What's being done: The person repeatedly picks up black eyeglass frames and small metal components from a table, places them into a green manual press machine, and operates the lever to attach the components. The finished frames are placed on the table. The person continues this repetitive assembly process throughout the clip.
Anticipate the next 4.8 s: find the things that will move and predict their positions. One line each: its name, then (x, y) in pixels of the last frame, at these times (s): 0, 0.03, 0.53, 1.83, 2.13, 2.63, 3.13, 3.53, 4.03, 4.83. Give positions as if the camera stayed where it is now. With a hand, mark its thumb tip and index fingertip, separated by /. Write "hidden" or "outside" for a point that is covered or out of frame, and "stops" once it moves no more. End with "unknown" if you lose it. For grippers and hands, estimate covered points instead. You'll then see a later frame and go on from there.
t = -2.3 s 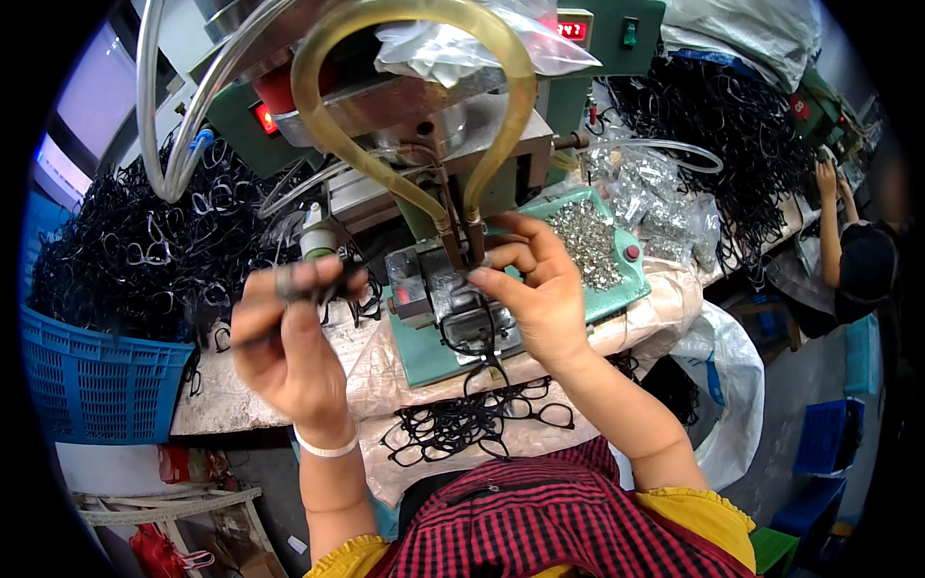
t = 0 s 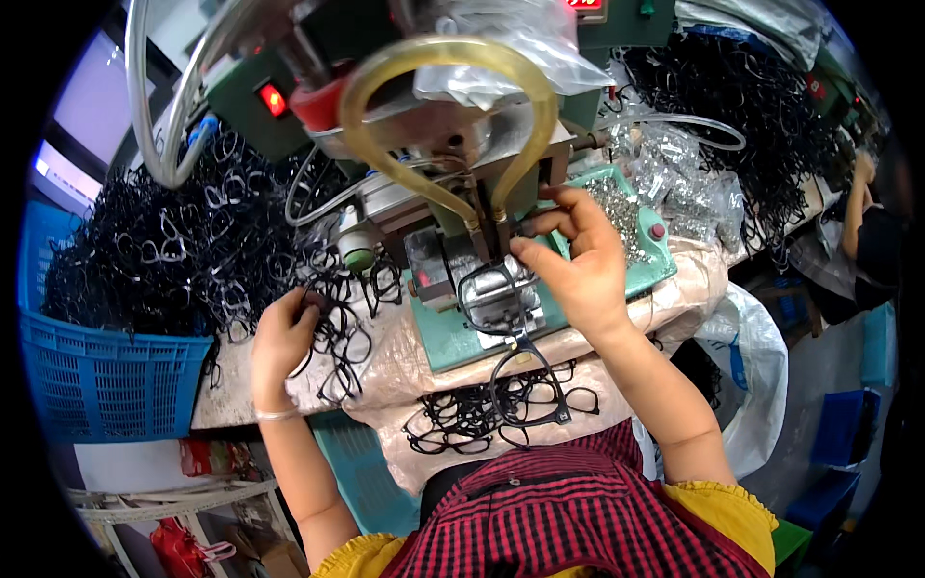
black eyeglass frame: (311, 340) (312, 339) (328, 267) (471, 361) (486, 367) (507, 334) (517, 338) stops
black eyeglass frame: hidden hidden (403, 321) hidden hidden (552, 344) (498, 337) (463, 323) (453, 392) (459, 382)
left hand: (312, 306)/(312, 301) (312, 305)/(315, 304) (336, 279)/(331, 268) (474, 397)/(488, 389) (474, 398)/(486, 400) (518, 363)/(529, 349) (482, 354)/(455, 323) (389, 331)/(420, 327) (454, 398)/(440, 417) (490, 430)/(461, 455)
right hand: (516, 246)/(531, 195) (517, 246)/(532, 194) (494, 258)/(511, 202) (489, 257)/(510, 217) (488, 271)/(507, 220) (638, 206)/(636, 199) (611, 226)/(612, 219) (575, 220)/(577, 211) (568, 236)/(561, 224) (497, 258)/(513, 200)

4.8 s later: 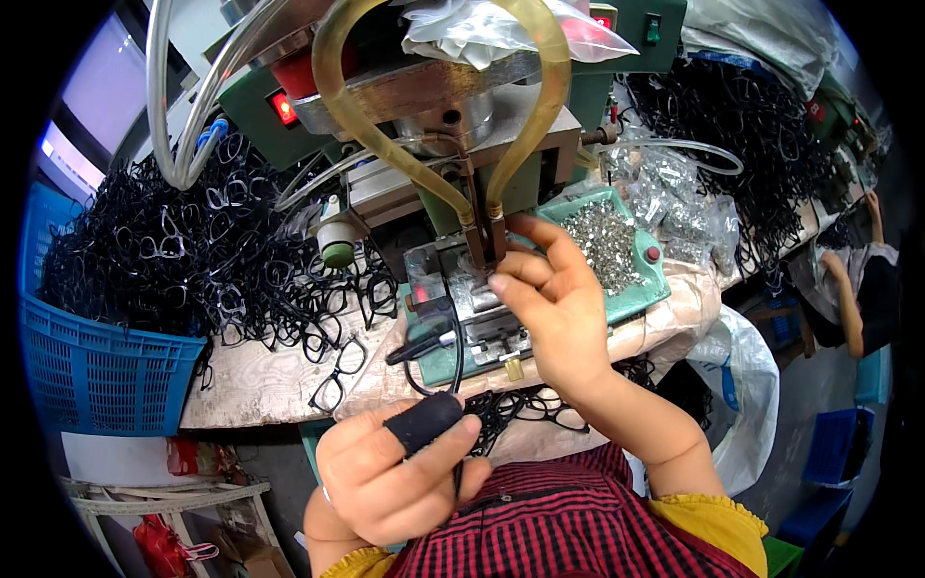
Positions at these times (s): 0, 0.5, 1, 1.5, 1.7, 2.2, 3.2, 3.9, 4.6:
black eyeglass frame: (451, 397) (322, 274) (380, 363) (341, 291) (464, 361) (481, 360) (507, 358) (507, 358) hidden
black eyeglass frame: (338, 374) (338, 374) (338, 374) (338, 374) (338, 374) (338, 374) (338, 374) (366, 354) (343, 271)
left hand: (480, 445)/(451, 468) (321, 245)/(335, 266) (301, 395)/(342, 387) (343, 244)/(324, 304) (487, 371)/(462, 405) (534, 366)/(515, 398) (488, 447)/(482, 439) (307, 337)/(348, 348) (313, 283)/(346, 282)
right hand: (492, 278)/(510, 221) (598, 251)/(601, 240) (573, 237)/(571, 225) (498, 271)/(523, 235) (521, 301)/(519, 227) (606, 231)/(610, 223) (588, 249)/(585, 238) (510, 263)/(522, 221) (485, 272)/(502, 215)

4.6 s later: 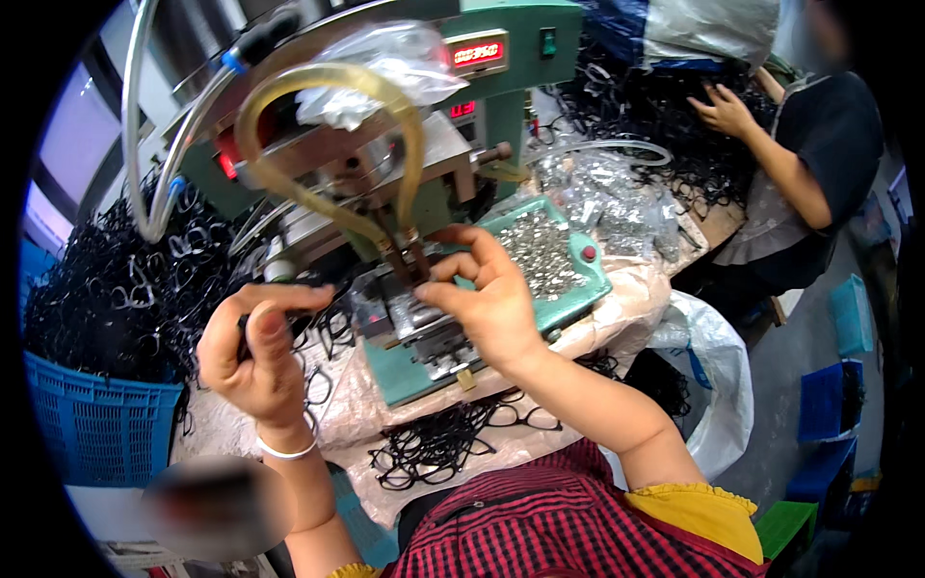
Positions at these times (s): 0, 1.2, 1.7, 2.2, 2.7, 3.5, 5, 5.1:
black eyeglass frame: (296, 301) (448, 368) (448, 368) (448, 368) (448, 368) hidden hidden hidden
black eyeglass frame: hidden hidden hidden (296, 347) (277, 350) (443, 358) (458, 369) (458, 369)
black eyeglass frame: hidden hidden hidden hidden hidden hidden (257, 384) (270, 422)
left hand: (267, 308)/(298, 309) (342, 433)/(319, 407) (265, 372)/(257, 366) (278, 329)/(274, 330) (250, 368)/(252, 354) (446, 398)/(464, 382) (233, 367)/(255, 369) (220, 415)/(242, 394)
right hand: (424, 290)/(436, 237) (563, 226)/(559, 220) (531, 255)/(524, 254) (547, 294)/(546, 286) (440, 288)/(453, 229) (543, 258)/(542, 250) (448, 284)/(456, 248) (451, 285)/(460, 244)

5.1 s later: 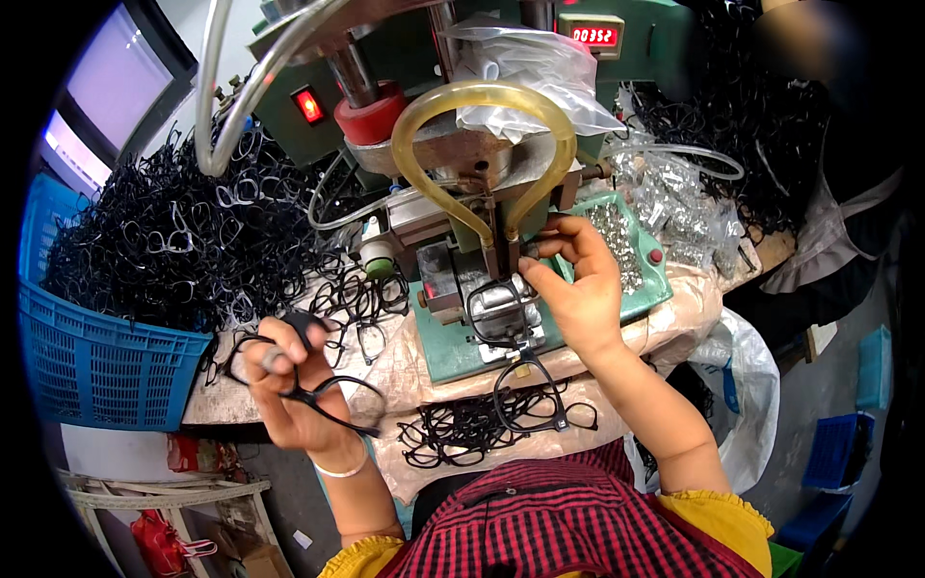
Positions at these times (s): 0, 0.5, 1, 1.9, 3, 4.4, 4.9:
black eyeglass frame: (306, 387) (402, 352) (460, 355) (519, 354) (519, 354) hidden hidden
black eyeglass frame: hidden hidden hidden (264, 334) (292, 328) (530, 353) (530, 353)
left hand: (256, 380)/(284, 359) (452, 381)/(422, 315) (500, 362)/(509, 356) (281, 343)/(282, 342) (293, 347)/(289, 317) (281, 367)/(275, 356) (331, 276)/(324, 283)
right hand: (521, 267)/(536, 226) (562, 314)/(556, 283) (607, 244)/(609, 243) (596, 249)/(597, 246) (517, 263)/(522, 238) (655, 248)/(650, 236) (607, 258)/(606, 249)

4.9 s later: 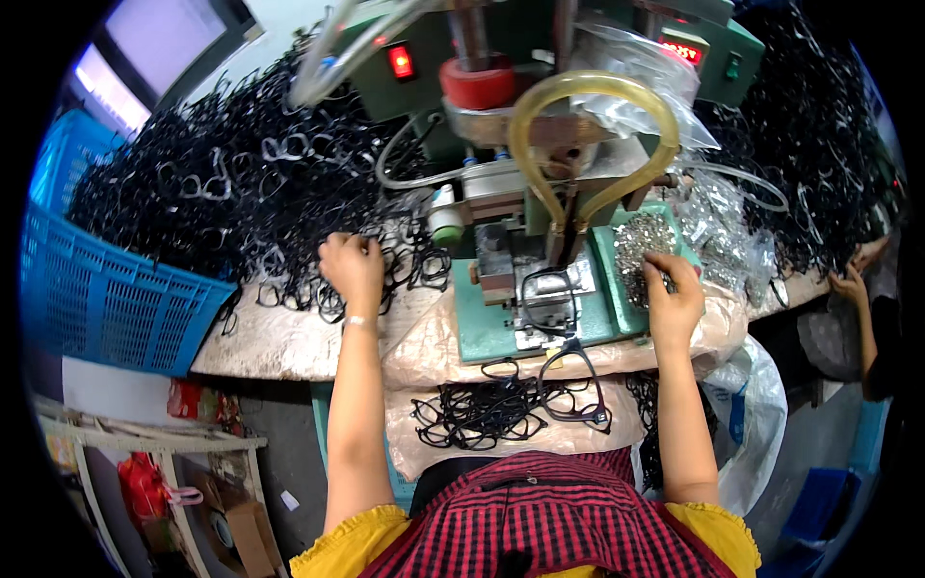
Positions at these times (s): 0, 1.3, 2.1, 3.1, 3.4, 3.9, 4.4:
black eyeglass frame: (354, 253) (554, 351) (548, 344) (548, 344) hidden hidden hidden
black eyeglass frame: hidden hidden (363, 308) (351, 277) (551, 351) (569, 349) (546, 347)
left hand: (372, 241)/(364, 247) (555, 360)/(569, 352) (370, 297)/(378, 283) (344, 292)/(362, 277) (546, 383)/(556, 377) (548, 392)/(558, 372) (360, 334)/(358, 323)
right hand: (652, 268)/(652, 258) (642, 272)/(646, 260) (644, 254)/(642, 242) (569, 261)/(591, 211) (606, 267)/(611, 233) (654, 262)/(656, 257) (647, 255)/(647, 248)

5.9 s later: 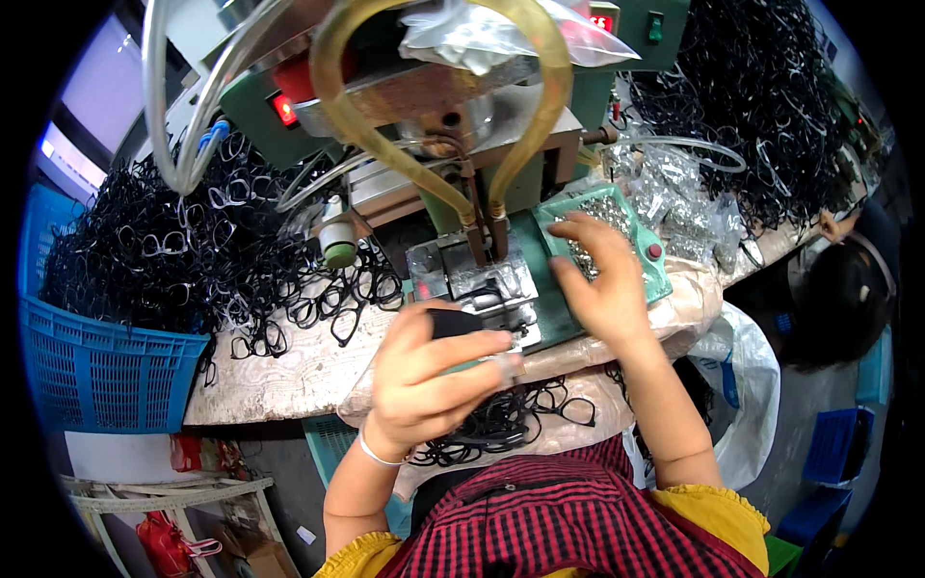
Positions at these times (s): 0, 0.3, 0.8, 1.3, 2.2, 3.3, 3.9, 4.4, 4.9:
black eyeglass frame: (484, 354) (531, 343) (558, 338) (558, 338) hidden hidden hidden hidden hidden
black eyeglass frame: hidden hidden hidden (314, 314) (281, 262) (510, 357) (510, 357) (510, 357) hidden
black eyeglass frame: (210, 368) (210, 368) (210, 368) (210, 368) (210, 368) (211, 352) (240, 339) (256, 329) (484, 402)
left hand: (499, 375)/(503, 361) (517, 376)/(526, 354) (262, 340)/(263, 331) (338, 313)/(334, 310) (294, 309)/(292, 278) (218, 358)/(212, 358) (232, 360)/(225, 341) (255, 298)/(271, 286) (470, 396)/(473, 391)
right hand: (565, 266)/(565, 233) (608, 257)/(611, 251) (620, 249)/(619, 241) (657, 278)/(659, 268) (500, 278)/(521, 215) (632, 236)/(634, 222) (657, 280)/(659, 270) (517, 263)/(530, 225) (612, 304)/(619, 267)

